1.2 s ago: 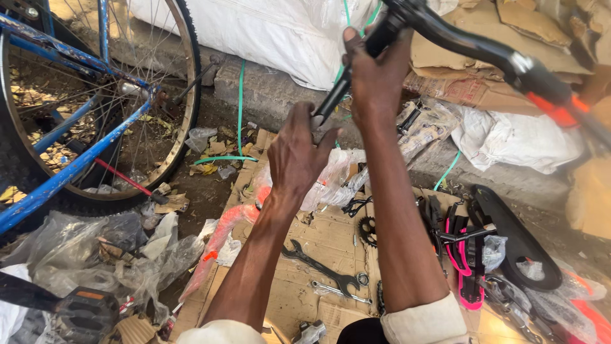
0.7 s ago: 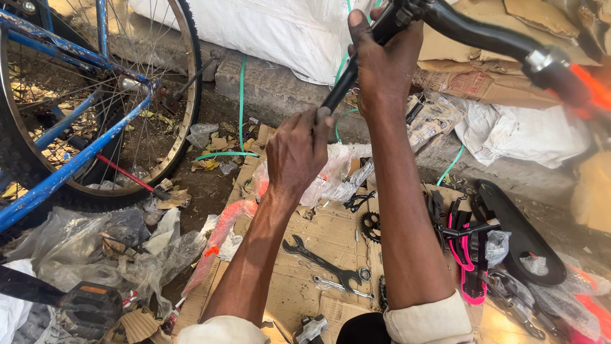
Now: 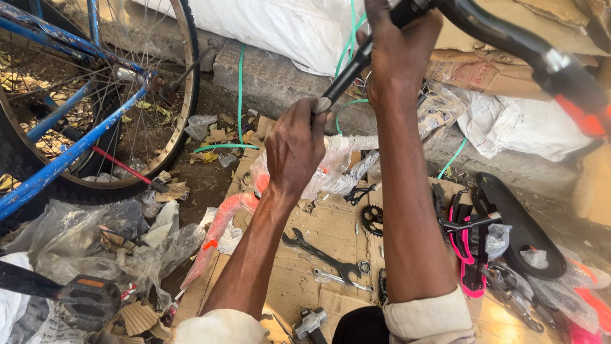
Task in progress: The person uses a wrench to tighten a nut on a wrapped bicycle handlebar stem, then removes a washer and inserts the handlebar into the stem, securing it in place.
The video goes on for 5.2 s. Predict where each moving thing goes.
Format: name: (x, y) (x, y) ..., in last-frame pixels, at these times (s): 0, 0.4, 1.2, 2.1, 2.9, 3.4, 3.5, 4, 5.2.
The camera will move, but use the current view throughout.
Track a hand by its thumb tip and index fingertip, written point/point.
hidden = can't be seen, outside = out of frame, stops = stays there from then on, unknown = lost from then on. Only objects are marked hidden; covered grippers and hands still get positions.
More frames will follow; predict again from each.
black handlebar with stem and orange grips: (420, 6) (421, 21) (395, 9) (367, 2) outside (378, 10) (393, 31) (371, 22) (359, 16)
left hand: (327, 112)/(313, 109) (324, 112)/(313, 107) (323, 115)/(311, 103) (325, 118)/(311, 114) (314, 168)/(285, 157) (309, 180)/(279, 176) (310, 180)/(280, 176) (315, 178)/(285, 177) (319, 177)/(288, 175)
right hand: outside/(378, 16) outside/(376, 8) outside/(368, 15) (310, 22)/(356, 25) (342, 31)/(360, 26) (330, 38)/(345, 34) (332, 48)/(344, 49) (351, 44)/(359, 39) (353, 48)/(356, 28)

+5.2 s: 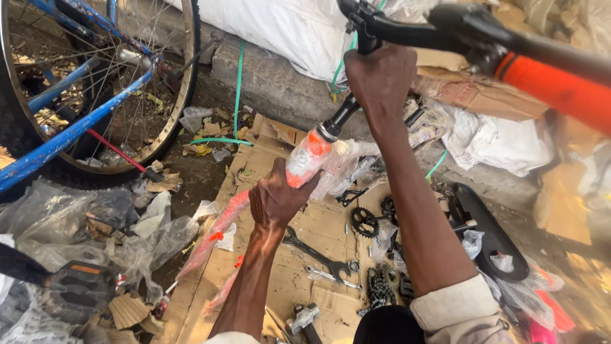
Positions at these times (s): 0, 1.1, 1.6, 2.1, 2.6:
black handlebar with stem and orange grips: (372, 25) (386, 36) (379, 47) (392, 59) (387, 55)
left hand: (321, 175)/(289, 171) (196, 190)/(221, 200) (256, 194)/(272, 222) (262, 196)/(276, 214) (257, 198)/(273, 214)
right hand: (364, 54)/(368, 36) (360, 54)/(371, 59) (345, 67)/(359, 70) (356, 70)/(363, 73) (359, 64)/(366, 71)

